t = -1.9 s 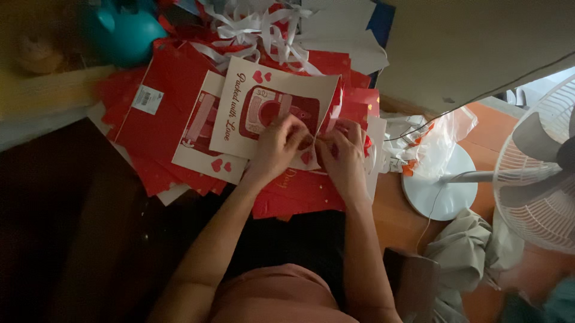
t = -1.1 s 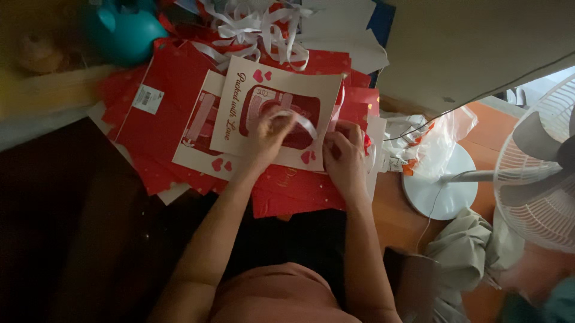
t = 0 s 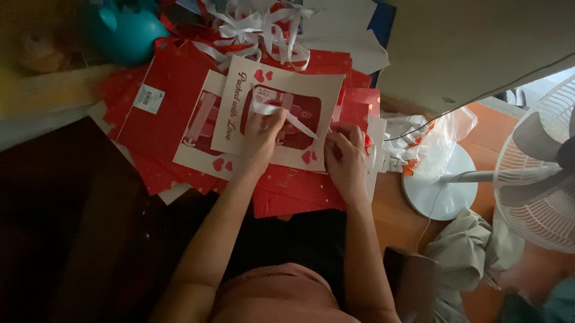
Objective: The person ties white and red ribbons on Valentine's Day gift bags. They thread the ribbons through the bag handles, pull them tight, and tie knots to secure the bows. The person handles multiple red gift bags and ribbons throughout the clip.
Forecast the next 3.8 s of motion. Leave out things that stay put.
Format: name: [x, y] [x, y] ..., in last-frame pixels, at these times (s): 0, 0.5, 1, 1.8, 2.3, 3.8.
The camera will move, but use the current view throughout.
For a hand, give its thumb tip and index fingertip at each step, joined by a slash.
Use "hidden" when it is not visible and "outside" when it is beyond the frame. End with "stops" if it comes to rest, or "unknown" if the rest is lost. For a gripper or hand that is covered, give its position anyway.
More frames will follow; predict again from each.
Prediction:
white ribbon: [284, 114] [279, 129] [240, 127] [310, 130] [318, 122] [308, 142]
left hand: [283, 107]/[288, 110] [277, 108]/[289, 111] [204, 86]/[218, 80] [320, 111]/[318, 110] [318, 120]/[314, 125] [325, 110]/[321, 114]
right hand: [327, 145]/[328, 137] [336, 137]/[343, 114] [332, 142]/[335, 122] [332, 139]/[338, 113] [328, 117]/[331, 115] [343, 119]/[339, 107]

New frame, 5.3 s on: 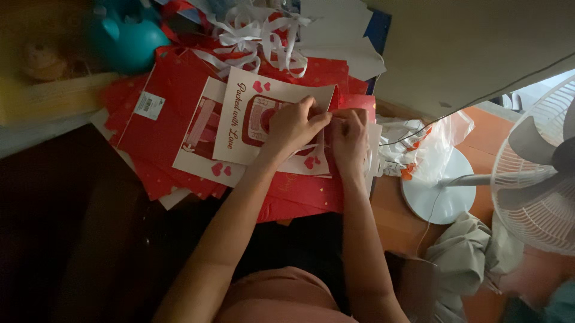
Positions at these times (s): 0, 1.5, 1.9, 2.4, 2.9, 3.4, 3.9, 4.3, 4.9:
cream "Packed with Love" gift bag: [273, 122] [273, 121] [273, 121] [272, 122] [273, 122] [270, 122] [268, 125] [281, 134] [286, 135]
white ribbon: [310, 146] [347, 117] [354, 111] [364, 131] [351, 114] [325, 122] [336, 108] [337, 118] [338, 132]
left hand: [332, 113]/[317, 112] [333, 113]/[317, 113] [334, 112]/[317, 110] [332, 113]/[315, 114] [331, 115]/[316, 119] [325, 112]/[314, 118] [320, 112]/[311, 118] [338, 151]/[328, 149] [336, 139]/[323, 148]
right hand: [337, 118]/[337, 111] [336, 118]/[337, 113] [371, 109]/[357, 114] [331, 119]/[332, 115] [352, 122]/[352, 121] [328, 133]/[330, 127] [345, 140]/[339, 116] [356, 142]/[324, 133] [342, 163]/[340, 158]

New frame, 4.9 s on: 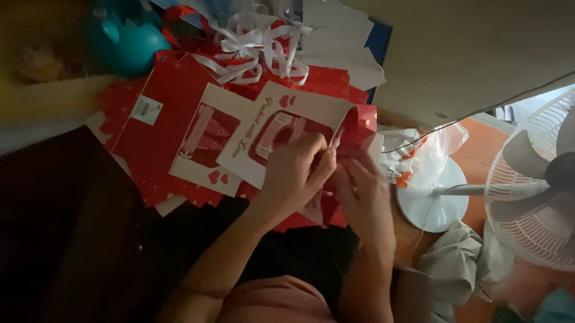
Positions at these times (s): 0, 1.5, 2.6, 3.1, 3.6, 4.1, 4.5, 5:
cream "Packed with Love" gift bag: [289, 148] [316, 153] [342, 153] stops
red and cream gift bag with barcode: [182, 125] [193, 121] [249, 132] [261, 136] [262, 141] [259, 137] stops
white ribbon: [338, 142] [359, 172] [359, 172] [359, 172] [359, 172] [359, 172] [359, 172] hidden
white ribbon: hidden hidden hidden hidden [308, 76] [314, 130] [298, 165] [325, 210]
left hand: [336, 149]/[322, 157] [261, 198]/[248, 142] [299, 167]/[300, 133] [311, 158]/[307, 138] [317, 155]/[315, 143] [316, 148]/[322, 145] [289, 125]/[298, 124] [336, 173]/[338, 169]
right hand: [341, 173]/[338, 167] [294, 168]/[303, 138] [294, 178]/[299, 163] [352, 131]/[345, 136] [308, 85]/[308, 77] [323, 156]/[326, 149] [324, 204]/[321, 198] [345, 162]/[339, 161]

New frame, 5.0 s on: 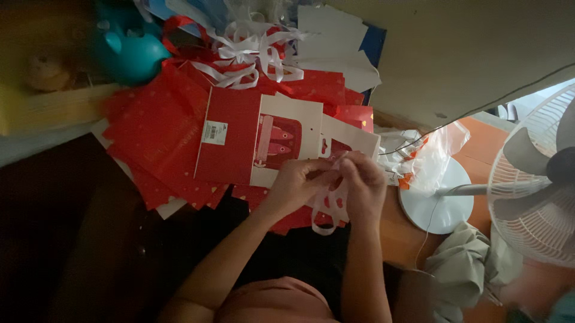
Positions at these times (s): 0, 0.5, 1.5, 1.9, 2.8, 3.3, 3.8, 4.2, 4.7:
white ribbon: [325, 211] [324, 213] [314, 217] [310, 221] [300, 225] [301, 218] [276, 144] [270, 139] [267, 137]
left hand: [335, 174]/[338, 170] [332, 171]/[331, 168] [293, 157]/[288, 153] [291, 154]/[282, 155] [292, 163]/[293, 160] [285, 159]/[285, 156] [286, 156]/[284, 155] [269, 138]/[272, 140] [269, 139]/[274, 144]
right hand: [344, 163]/[339, 162] [343, 160]/[337, 162] [314, 153]/[311, 143] [300, 159]/[302, 154] [302, 166]/[301, 165] stops

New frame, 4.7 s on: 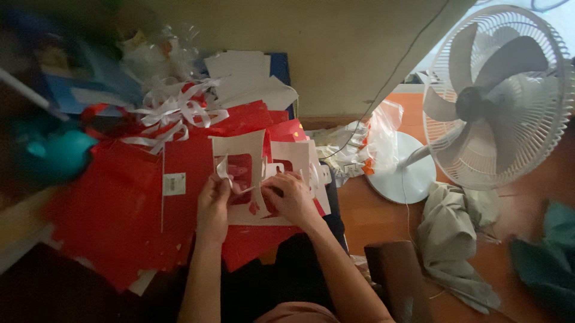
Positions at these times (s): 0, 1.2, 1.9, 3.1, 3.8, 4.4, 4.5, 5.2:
white ribbon: [226, 177] [248, 188] [213, 208] [259, 205] stops
left hand: [228, 178]/[235, 180] [235, 184]/[242, 186] [174, 166]/[180, 162] [253, 159]/[251, 160] [260, 153]/[255, 153] stops
right hand: [264, 190]/[265, 187] [269, 182]/[274, 183] [275, 181]/[282, 185] [266, 159]/[271, 161] [268, 156]/[272, 155] [269, 157]/[272, 156] [268, 157]/[271, 154] [269, 159]/[271, 159]

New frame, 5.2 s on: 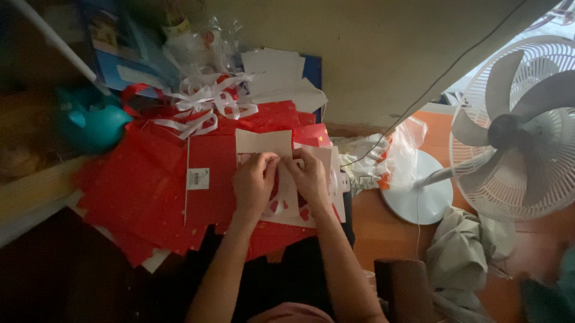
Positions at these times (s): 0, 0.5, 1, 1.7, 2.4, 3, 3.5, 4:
white ribbon: [274, 203] [281, 199] [275, 200] [272, 201] [275, 176] [276, 173] stops
left hand: [278, 155]/[274, 152] [284, 154]/[276, 156] [279, 155]/[274, 154] [279, 156]/[272, 157] [279, 158]/[275, 157] [268, 164]/[271, 153] [269, 163]/[273, 150] [293, 172]/[278, 149]
right hand: [287, 159]/[289, 159] [311, 156]/[291, 155] [291, 162]/[289, 155] [293, 159]/[292, 152] [313, 147]/[311, 146] [293, 164]/[290, 155] [297, 159]/[297, 146] [302, 152]/[299, 152]

